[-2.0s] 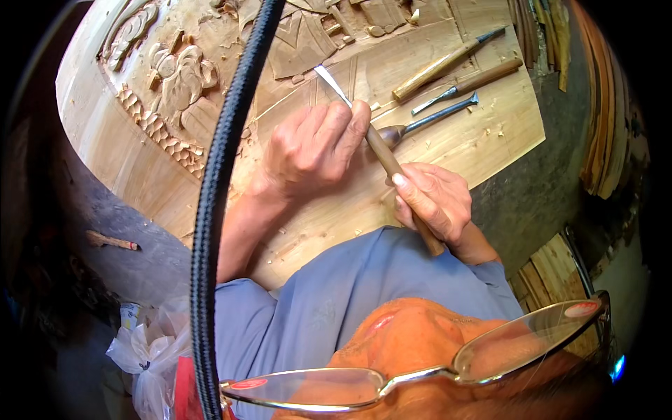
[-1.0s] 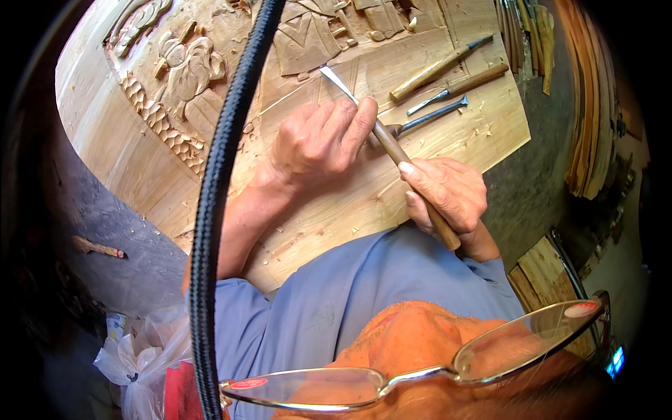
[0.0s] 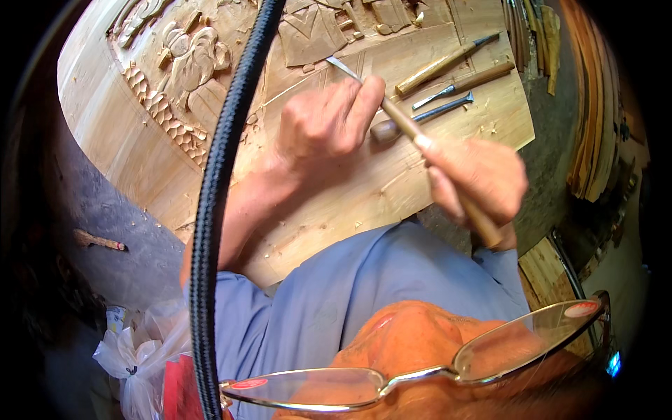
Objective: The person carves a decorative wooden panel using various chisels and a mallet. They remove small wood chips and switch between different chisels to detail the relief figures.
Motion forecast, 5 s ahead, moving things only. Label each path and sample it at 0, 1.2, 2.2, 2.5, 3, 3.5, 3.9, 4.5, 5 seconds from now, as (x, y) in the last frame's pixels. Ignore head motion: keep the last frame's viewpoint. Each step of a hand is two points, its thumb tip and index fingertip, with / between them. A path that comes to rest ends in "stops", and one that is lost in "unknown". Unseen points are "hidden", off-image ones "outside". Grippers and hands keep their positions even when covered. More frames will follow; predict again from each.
flat chisel with long brown wooden handle: (413, 132) (568, 149) (408, 101) stops
bent steel chisel with flared tip and short dark handle: (419, 118) (419, 118) (390, 134) (395, 106) (394, 93) (398, 101) (400, 74) (389, 71) (377, 29)
left hand: (355, 96)/(375, 77) (402, 136)/(410, 112) (393, 163)/(389, 155) (390, 165)/(377, 143) (384, 106)/(382, 64) (373, 91)/(382, 71) (375, 90)/(379, 55) (372, 88)/(367, 42) (383, 83)/(351, 22)
right hand: (442, 162)/(427, 137) (562, 295)/(562, 201) (428, 137)/(429, 122) (369, 168)/(356, 166) (385, 140)/(418, 112) (499, 189)/(449, 149) (572, 81)/(477, 117) (522, 55)/(445, 103) outside

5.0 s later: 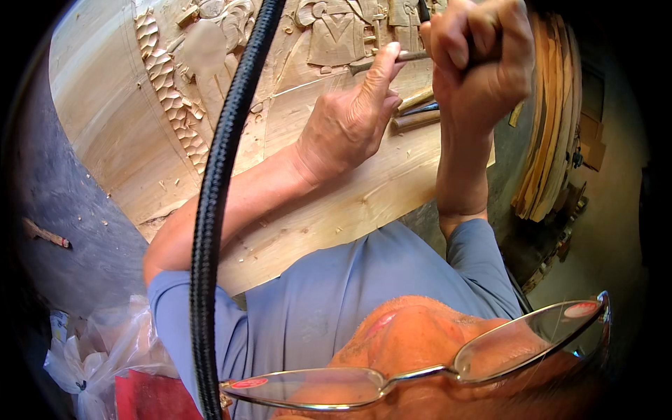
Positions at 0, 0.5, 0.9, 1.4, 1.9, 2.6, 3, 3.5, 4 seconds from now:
bent steel chisel with flared tip and short dark handle: (419, 55) (438, 118) (436, 128) (437, 115) (423, 123) (437, 75) (422, 80) (399, 76) (397, 73)
left hand: (393, 99)/(392, 40) (405, 128)/(426, 91) (408, 129)/(424, 111) (408, 109)/(418, 95) (395, 113)/(415, 99) (487, 135)/(487, 71) (476, 120)/(451, 75) (460, 106)/(423, 72) (460, 106)/(424, 73)
right hand: (523, 5)/(495, 40) (559, 191)/(500, 172) (536, 162)/(493, 173) (534, 127)/(492, 151) (447, 133)/(428, 121) (459, 94)/(461, 79) (449, 112)/(444, 84) (431, 96)/(427, 75) (426, 97)/(424, 80)

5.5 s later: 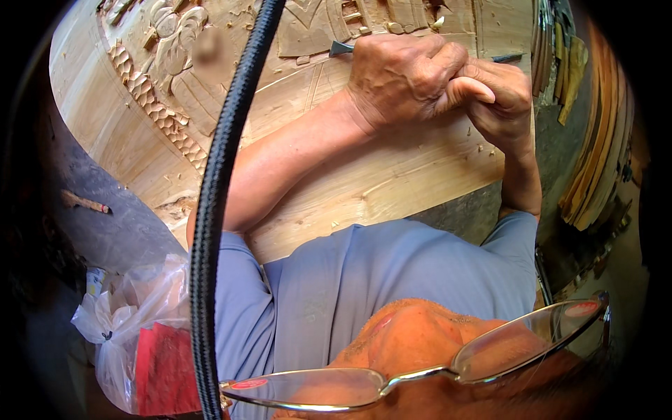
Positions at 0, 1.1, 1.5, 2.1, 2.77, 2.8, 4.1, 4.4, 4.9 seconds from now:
bent steel chisel with flared tip and short dark handle: (410, 60) (406, 64) (408, 62) (390, 61) (398, 62) (398, 62) (409, 68) stops
left hand: (489, 99)/(445, 65) (481, 88)/(446, 64) (480, 89)/(450, 64) (467, 77)/(431, 57) (472, 85)/(436, 65) (472, 85)/(436, 66) (487, 99)/(458, 64) (485, 94)/(456, 62) (479, 98)/(450, 71)
right hand: (451, 84)/(451, 78) (451, 86)/(447, 81) (449, 82)/(447, 73) (436, 84)/(429, 76) (448, 85)/(439, 79) (447, 85)/(438, 79) (454, 89)/(453, 79) (454, 91)/(452, 85) (451, 92)/(450, 87)

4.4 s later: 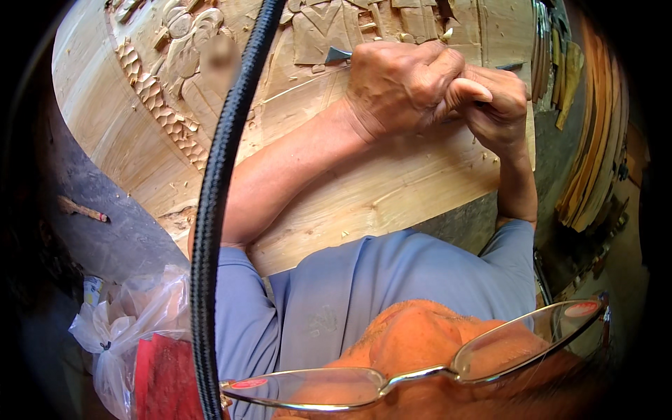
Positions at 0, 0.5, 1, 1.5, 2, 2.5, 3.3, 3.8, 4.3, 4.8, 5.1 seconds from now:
bent steel chisel with flared tip and short dark handle: (406, 71) (406, 74) (397, 83) (406, 85) (403, 83) (400, 73) (428, 117) (407, 79) (403, 76) (400, 73) (403, 66)
left hand: (480, 95)/(453, 65) (475, 98)/(447, 74) (453, 125)/(440, 82) (464, 132)/(452, 84) (463, 130)/(449, 84) (478, 127)/(462, 68) (450, 136)/(508, 129) (431, 98)/(467, 60) (437, 107)/(454, 57) (429, 96)/(447, 49) (434, 91)/(450, 41)
right hand: (451, 94)/(449, 87) (448, 94)/(447, 89) (426, 108)/(429, 94) (434, 114)/(437, 97) (430, 114)/(435, 97) (427, 110)/(437, 91) (461, 128)/(454, 119) (450, 88)/(446, 76) (443, 83)/(440, 64) (444, 79)/(440, 60) (446, 71)/(440, 50)

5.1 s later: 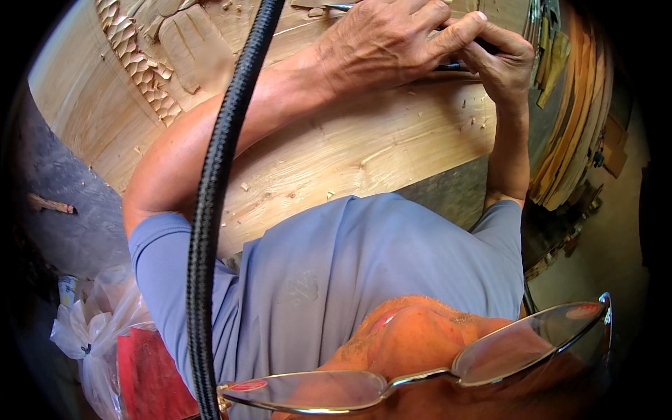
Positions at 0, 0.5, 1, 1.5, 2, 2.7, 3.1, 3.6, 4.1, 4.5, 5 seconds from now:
bent steel chisel with flared tip and short dark handle: (416, 24) (425, 15) (441, 81) (403, 83) (379, 87) (375, 97) (402, 92) (400, 107) (425, 66) (415, 69) (412, 65)
left hand: (449, 50)/(476, 8) (470, 45)/outside (462, 106)/(517, 100) (416, 83)/(452, 73) (350, 68)/(380, 51) (339, 73)/(369, 55) (367, 78)/(418, 61) (354, 86)/(392, 77) (454, 129)/(482, 63) (443, 134)/(461, 75) (442, 132)/(457, 73)
right hand: (455, 37)/(451, 17) (470, 15)/(464, 7) (476, 105)/(482, 102) (418, 125)/(420, 105) (393, 124)/(395, 104) (376, 130)/(376, 104) (398, 130)/(399, 106) (408, 129)/(409, 103) (440, 86)/(448, 77) (423, 108)/(436, 88) (421, 105)/(432, 80)

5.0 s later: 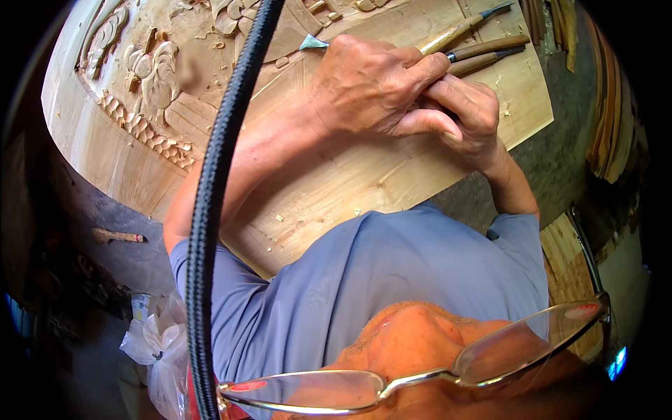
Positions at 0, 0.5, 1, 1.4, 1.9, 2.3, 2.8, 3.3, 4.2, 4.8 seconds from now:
bent steel chisel with flared tip and short dark handle: (386, 76) (388, 74) (388, 73) (387, 74) (388, 74) (379, 70) (378, 77) (380, 72) (404, 95) (384, 72)
left hand: (442, 137)/(440, 66) (444, 135)/(441, 65) (449, 134)/(439, 69) (453, 133)/(433, 70) (468, 123)/(420, 80) (459, 102)/(405, 78) (454, 110)/(401, 85) (452, 105)/(407, 81) (452, 159)/(415, 107) (453, 104)/(408, 82)
right hand: (408, 115)/(410, 85) (409, 110)/(415, 89) (408, 110)/(416, 87) (410, 107)/(416, 88) (415, 104)/(417, 95) (416, 96)/(413, 90) (412, 98)/(413, 97) (413, 98)/(417, 99) (422, 122)/(427, 114) (413, 98)/(410, 91)

